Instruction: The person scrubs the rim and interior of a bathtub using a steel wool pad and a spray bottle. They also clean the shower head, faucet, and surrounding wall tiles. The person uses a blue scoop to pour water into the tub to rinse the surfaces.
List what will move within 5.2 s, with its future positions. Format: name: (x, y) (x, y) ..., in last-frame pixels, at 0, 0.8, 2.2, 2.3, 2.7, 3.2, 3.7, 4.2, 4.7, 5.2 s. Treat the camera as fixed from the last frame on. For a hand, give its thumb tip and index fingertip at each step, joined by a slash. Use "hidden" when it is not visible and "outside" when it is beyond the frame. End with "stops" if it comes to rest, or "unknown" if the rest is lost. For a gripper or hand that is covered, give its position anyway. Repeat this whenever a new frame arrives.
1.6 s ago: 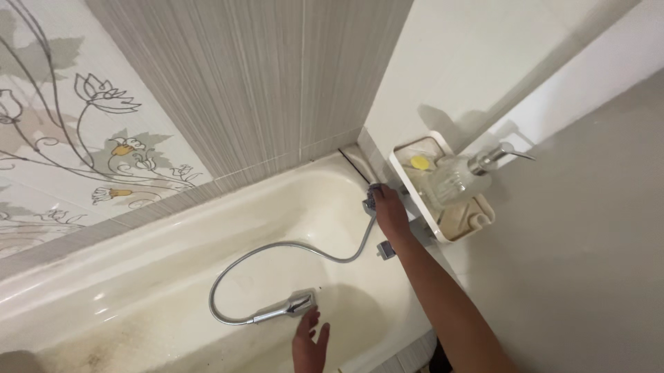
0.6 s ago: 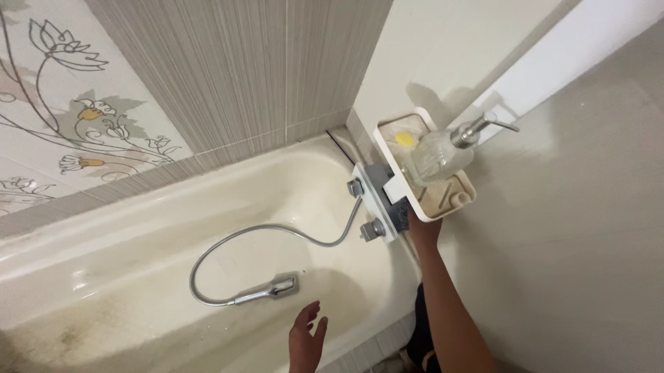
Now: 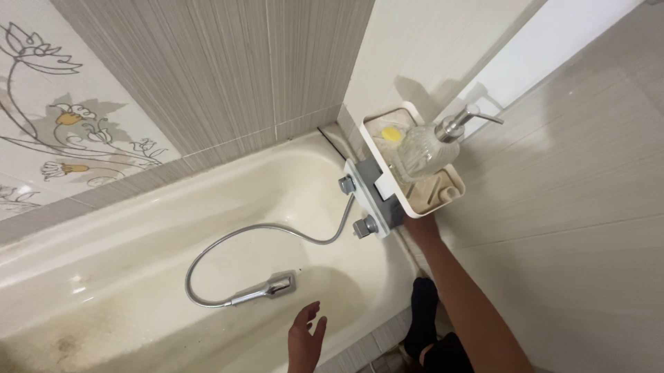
gray steel wool pad: (399, 217) (412, 230) (386, 200) (388, 199) (378, 191) (366, 182) (349, 185) (361, 228) (357, 252) (344, 209)
left hand: (324, 319)/(317, 303) (327, 315)/(319, 299) (324, 312)/(316, 297) (324, 312)/(316, 297) (328, 304)/(321, 289) (317, 323)/(310, 305) (309, 318)/(302, 303) (313, 313)/(305, 299) stops
right hand: (404, 214)/(399, 205) (416, 225)/(418, 213) (388, 198)/(402, 186) (384, 204)/(399, 191) (373, 204)/(374, 190) (375, 198)/(376, 196) (353, 202)/(356, 203) (362, 241)/(360, 234) (362, 244)/(359, 241) (349, 213)/(345, 205)

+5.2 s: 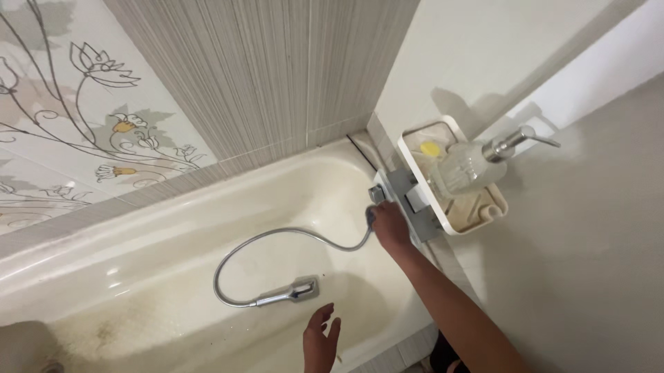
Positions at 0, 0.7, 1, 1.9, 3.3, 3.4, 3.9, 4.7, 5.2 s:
gray steel wool pad: (371, 216) (383, 189) (409, 316) (379, 328) (430, 291) (422, 305) (424, 277) (432, 279) (445, 298)
left hand: (337, 316)/(330, 302) (335, 320)/(328, 305) (324, 350)/(317, 333) outside outside/(299, 359) (354, 359)/(311, 342) (380, 318)/(362, 312) stops
right hand: (377, 219)/(373, 211) (385, 201)/(386, 202) (412, 320)/(412, 310) (374, 344)/(379, 325) (423, 306)/(428, 289) (418, 317)/(424, 299) (421, 290)/(424, 272) (426, 292)/(431, 275) (434, 311)/(448, 294)

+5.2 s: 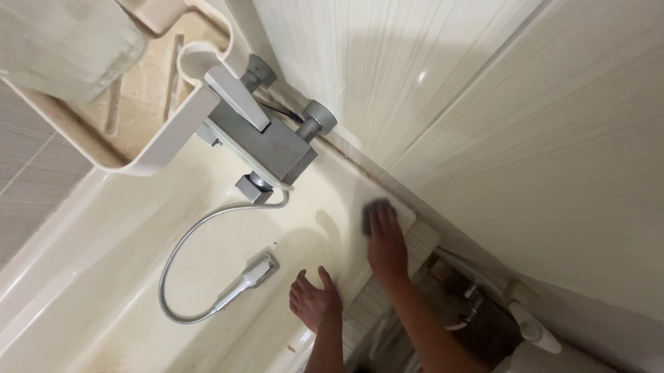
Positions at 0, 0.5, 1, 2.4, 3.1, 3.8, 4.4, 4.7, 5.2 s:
gray steel wool pad: (375, 216) (348, 207) (360, 240) (352, 188) (329, 181) (370, 232) (371, 203) (351, 227) (358, 253)
right hand: (369, 236)/(375, 210) (346, 221)/(344, 200) (360, 254)/(358, 229) (347, 208)/(342, 189) (335, 191)/(331, 174) (377, 244)/(371, 226) (366, 223)/(358, 213) (364, 237)/(354, 219) (370, 269)/(362, 255)

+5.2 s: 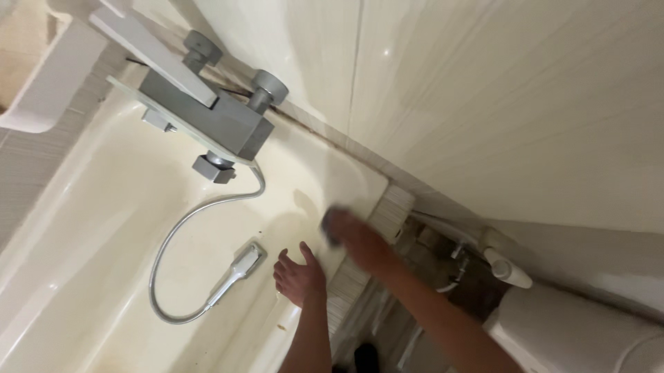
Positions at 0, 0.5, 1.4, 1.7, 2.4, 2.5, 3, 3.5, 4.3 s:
gray steel wool pad: (333, 224) (363, 192) (365, 248) (384, 212) (360, 202) (362, 185) (310, 148) (331, 189) (367, 203)
right hand: (346, 239)/(337, 226) (364, 213)/(360, 197) (367, 263)/(365, 237) (382, 229)/(388, 206) (360, 209)/(350, 206) (362, 195)/(355, 181) (312, 161)/(304, 144) (335, 207)/(325, 186) (366, 220)/(365, 205)

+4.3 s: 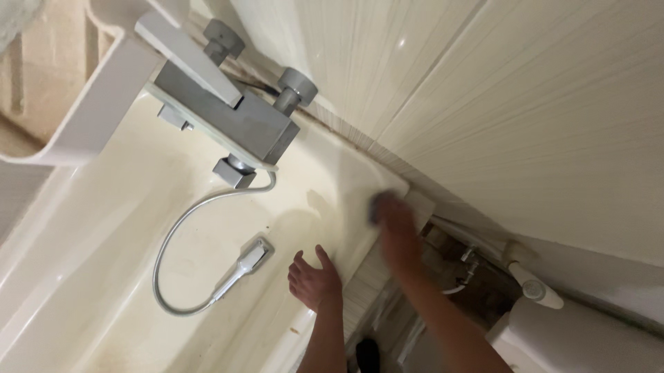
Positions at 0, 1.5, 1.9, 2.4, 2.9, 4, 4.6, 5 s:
gray steel wool pad: (382, 207) (380, 257) (368, 273) (363, 281) (375, 278) (320, 317) (320, 300) (326, 289)
left hand: (319, 248)/(300, 254) (320, 242)/(300, 248) (321, 242)/(301, 248) (322, 243)/(301, 250) (260, 331)/(244, 325) (239, 369)/outside outside outside
right hand: (382, 224)/(380, 209) (386, 277)/(378, 246) (372, 287)/(369, 259) (363, 299)/(360, 274) (375, 294)/(375, 266) (322, 330)/(309, 319) (321, 311)/(318, 313) (331, 301)/(319, 285)

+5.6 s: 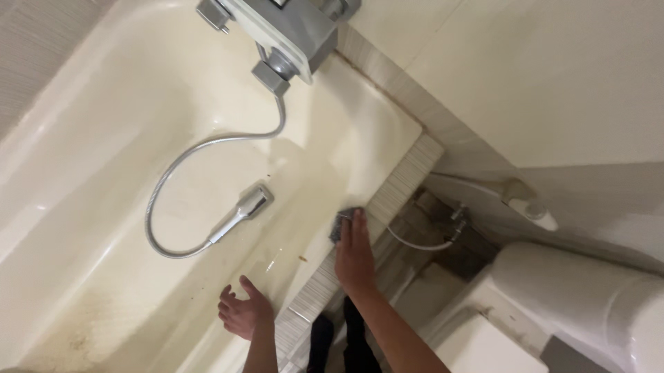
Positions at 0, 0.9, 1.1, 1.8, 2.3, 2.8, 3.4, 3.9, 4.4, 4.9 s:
gray steel wool pad: (345, 224) (321, 236) (307, 252) (346, 203) (361, 197) (365, 195) (364, 178) (384, 188) (399, 183) (336, 268)
right hand: (342, 236)/(348, 211) (321, 250)/(313, 230) (310, 264)/(298, 247) (335, 217)/(351, 197) (346, 211)/(366, 194) (353, 206)/(368, 189) (358, 193)/(363, 170) (375, 203)/(388, 182) (393, 200)/(403, 176) (338, 287)/(334, 262)

